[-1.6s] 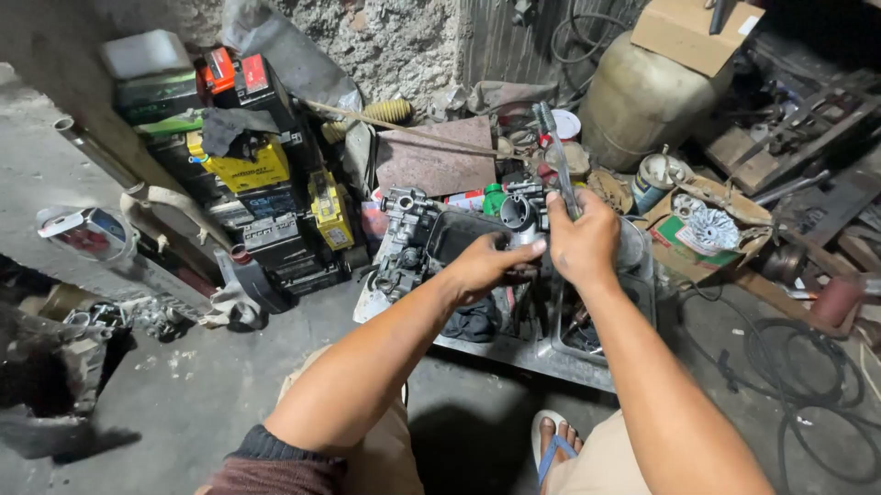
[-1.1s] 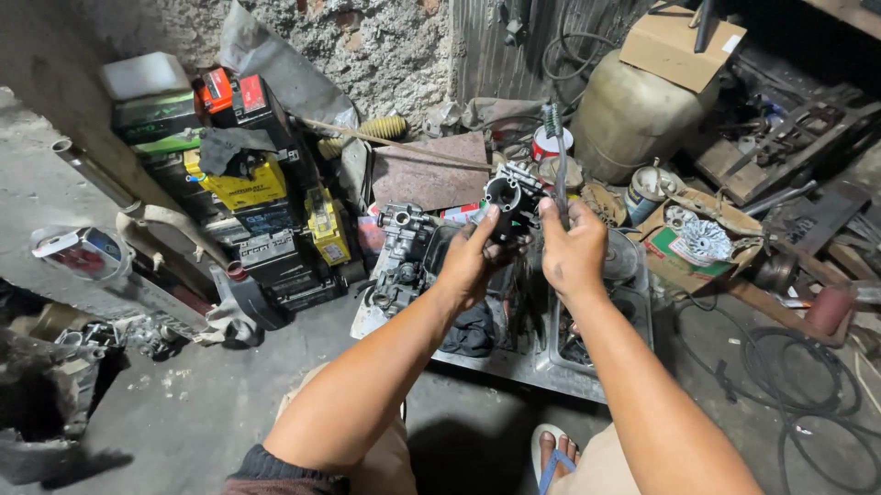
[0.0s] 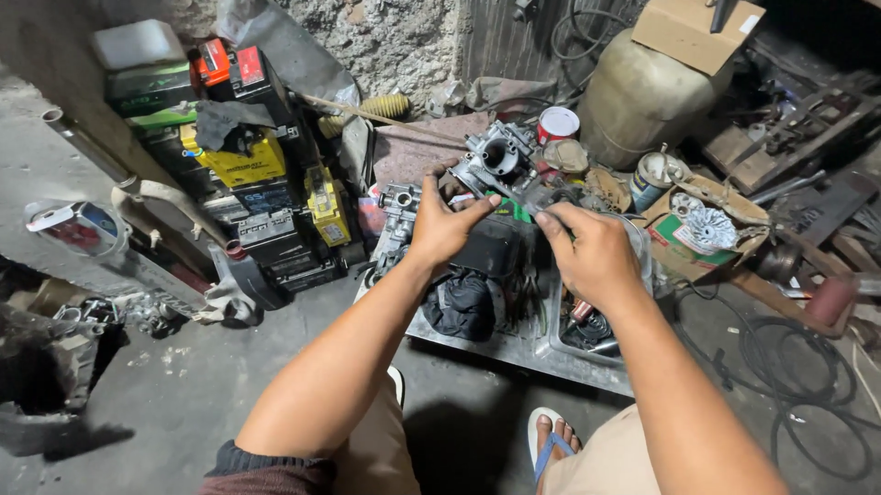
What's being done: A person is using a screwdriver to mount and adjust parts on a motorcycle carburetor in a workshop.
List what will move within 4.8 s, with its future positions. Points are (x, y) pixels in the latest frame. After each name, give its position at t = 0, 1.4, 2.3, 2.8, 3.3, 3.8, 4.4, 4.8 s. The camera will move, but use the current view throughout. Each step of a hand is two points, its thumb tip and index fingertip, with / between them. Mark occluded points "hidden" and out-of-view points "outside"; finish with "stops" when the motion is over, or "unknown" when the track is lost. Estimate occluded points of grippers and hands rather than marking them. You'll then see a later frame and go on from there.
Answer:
silver carburetor body: (493, 161) (496, 174) (474, 152) (494, 170) (493, 177) (478, 171) (486, 177) (479, 171)
slim gray brush-like hand tool: (520, 201) (517, 207) (523, 196) (553, 181) (544, 184) (534, 195) (545, 213) (536, 204)
left hand: (495, 196)/(449, 163) (499, 208)/(457, 169) (481, 176)/(450, 178) (500, 203)/(458, 183) (491, 204)/(452, 190) (465, 202)/(426, 183) (483, 215)/(454, 172) (480, 212)/(450, 164)
right hand: (545, 216)/(541, 218) (541, 227)/(546, 226) (544, 214)/(553, 213) (568, 200)/(574, 204) (563, 205)/(569, 205) (557, 218)/(570, 213) (553, 228)/(567, 222) (557, 217)/(566, 239)

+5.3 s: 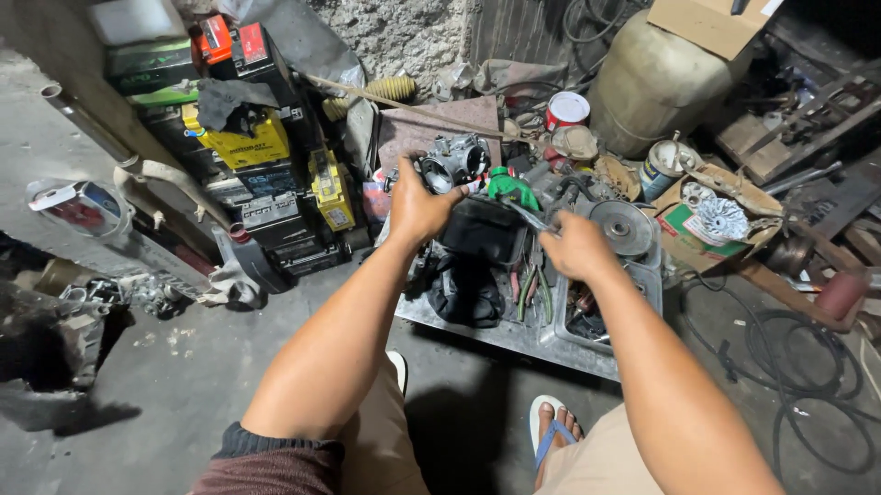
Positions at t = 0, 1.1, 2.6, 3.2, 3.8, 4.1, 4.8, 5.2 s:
silver carburetor body: (454, 164) (460, 171) (474, 184) (473, 177) (464, 165) (465, 159) stops
slim gray brush-like hand tool: (529, 217) (531, 180) (548, 185) (547, 190) (529, 199) (532, 182) (534, 173) (536, 185)
left hand: (459, 191)/(418, 160) (467, 193)/(425, 168) (472, 202)/(444, 170) (471, 201)/(444, 160) (467, 188)/(435, 150) (465, 183)/(428, 150) stops
right hand: (538, 241)/(550, 235) (566, 199)/(566, 190) (570, 194)/(572, 181) (568, 201)/(570, 188) (547, 219)/(541, 216) (555, 207)/(557, 193) (562, 202)/(566, 200) (559, 207)/(563, 205)

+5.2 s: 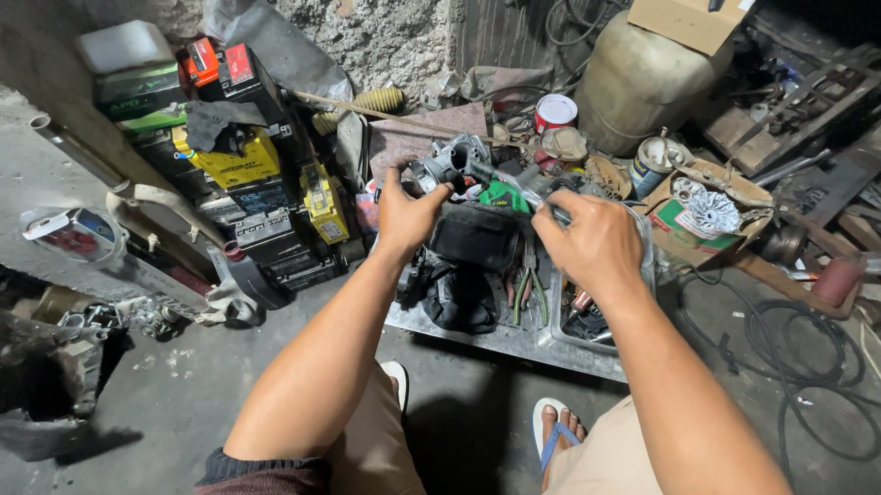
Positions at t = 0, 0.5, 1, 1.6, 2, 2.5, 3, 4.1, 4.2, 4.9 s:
silver carburetor body: (447, 166) (449, 166) (460, 172) (459, 176) (465, 179) (467, 182) (458, 176) (469, 198) (468, 197) (479, 174)
slim gray brush-like hand tool: (520, 191) (518, 176) (526, 207) (526, 197) (532, 201) (537, 202) (538, 179) (534, 208) (533, 207) (532, 187)
left hand: (447, 188)/(409, 165) (443, 188)/(407, 167) (465, 203)/(426, 163) (463, 205)/(431, 157) (466, 212)/(437, 166) (466, 215)/(440, 168) (460, 195)/(423, 171) (464, 222)/(438, 182) (463, 222)/(438, 178) (478, 210)/(454, 155)
right hand: (544, 211)/(547, 209) (545, 208)/(549, 209) (528, 224)/(539, 213) (550, 210)/(559, 211) (546, 217)/(553, 208) (561, 210)/(569, 207) (564, 197)/(577, 196) (554, 215)/(567, 205) (560, 212)/(571, 210) (556, 203)/(566, 216)

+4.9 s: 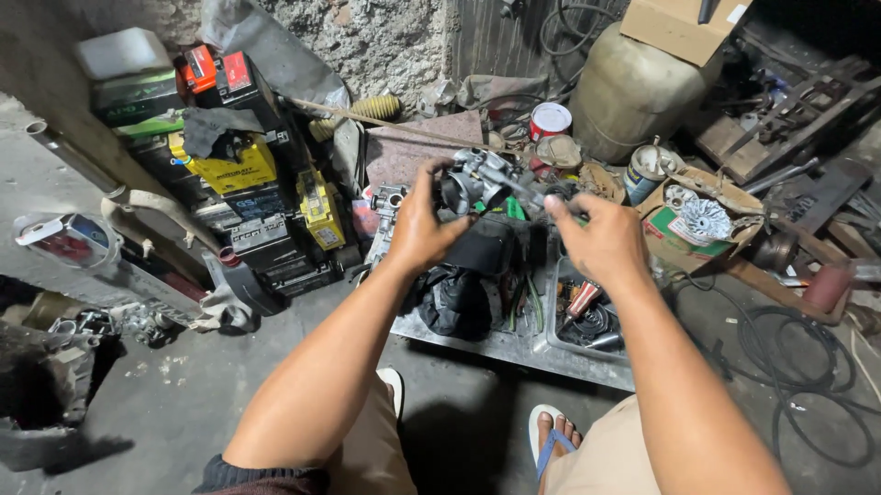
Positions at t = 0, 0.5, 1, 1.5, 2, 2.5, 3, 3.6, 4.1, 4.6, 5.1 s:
slim gray brush-like hand tool: (527, 193) (532, 195) (543, 193) (529, 196) (528, 192) (533, 198) (534, 187) (539, 186) (545, 178) (527, 186) (539, 187)
left hand: (473, 216)/(450, 160) (473, 221)/(455, 165) (468, 224)/(457, 168) (465, 221)/(451, 166) (459, 220)/(438, 169) (465, 224)/(445, 170) (456, 215)/(426, 166) (460, 220)/(440, 169) (467, 216)/(445, 161) (458, 211)/(432, 159) (462, 205)/(426, 158)
right hand: (550, 209)/(560, 222) (562, 209)/(569, 225) (572, 202)/(582, 219) (557, 208)/(570, 214) (552, 210)/(568, 220) (559, 215)/(575, 225) (564, 210)/(579, 219) (563, 206)/(577, 218) (567, 204)/(576, 219) (552, 205)/(566, 216) (557, 200)/(566, 210)

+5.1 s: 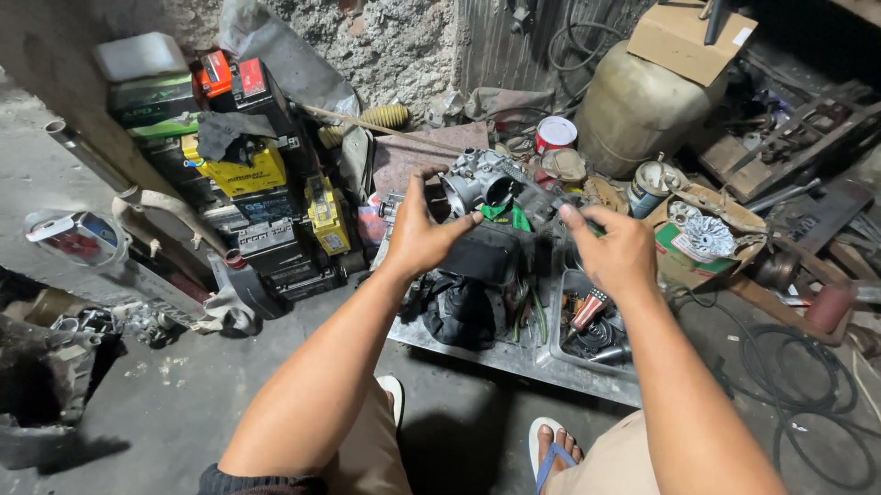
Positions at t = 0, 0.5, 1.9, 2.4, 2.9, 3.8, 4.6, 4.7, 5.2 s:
silver carburetor body: (480, 182) (479, 186) (451, 181) (451, 179) (442, 179) (436, 174) (466, 182) (460, 179) (451, 172)
slim gray brush-like hand tool: (548, 201) (545, 190) (517, 267) (512, 269) (527, 236) (483, 221) (491, 208) (484, 207) (480, 217)
left hand: (473, 217)/(438, 170) (472, 212)/(431, 188) (447, 196)/(430, 207) (442, 196)/(424, 206) (438, 188)/(434, 206) (446, 182)/(436, 205) (468, 190)/(454, 209) (464, 187)/(450, 207) (459, 186)/(450, 202)
right hand: (566, 214)/(574, 224) (565, 210)/(572, 223) (529, 275)/(536, 272) (527, 273)/(537, 268) (543, 260)/(547, 256) (504, 242)/(501, 252) (507, 239)/(497, 255) (505, 241)/(495, 254) (499, 248)/(494, 259)

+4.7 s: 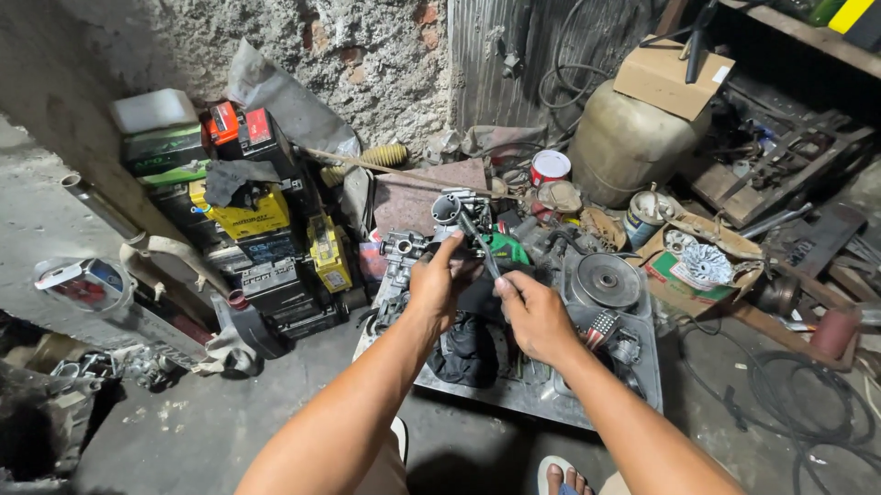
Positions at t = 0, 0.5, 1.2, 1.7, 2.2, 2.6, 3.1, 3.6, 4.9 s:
silver carburetor body: (458, 221) (450, 215) (467, 232) (482, 236) (473, 235) (475, 232) (465, 223) (474, 219) (471, 238)
slim gray brush-like hand tool: (483, 247) (480, 258) (497, 250) (505, 246) (501, 247) (500, 246) (496, 250) (508, 239) (526, 244)
left hand: (463, 230)/(450, 247) (457, 229)/(449, 243) (476, 241)/(456, 255) (485, 248)/(465, 260) (481, 247)/(464, 261) (482, 245)/(460, 259) (469, 241)/(460, 250) (481, 240)/(455, 247) (472, 246)/(450, 254)
right hand: (505, 281)/(495, 293) (499, 288)/(494, 298) (509, 281)/(504, 297) (516, 277)/(506, 292) (510, 280)/(502, 297) (510, 281)/(504, 298) (509, 287)/(509, 298) (514, 276)/(520, 281) (555, 272)/(555, 281)

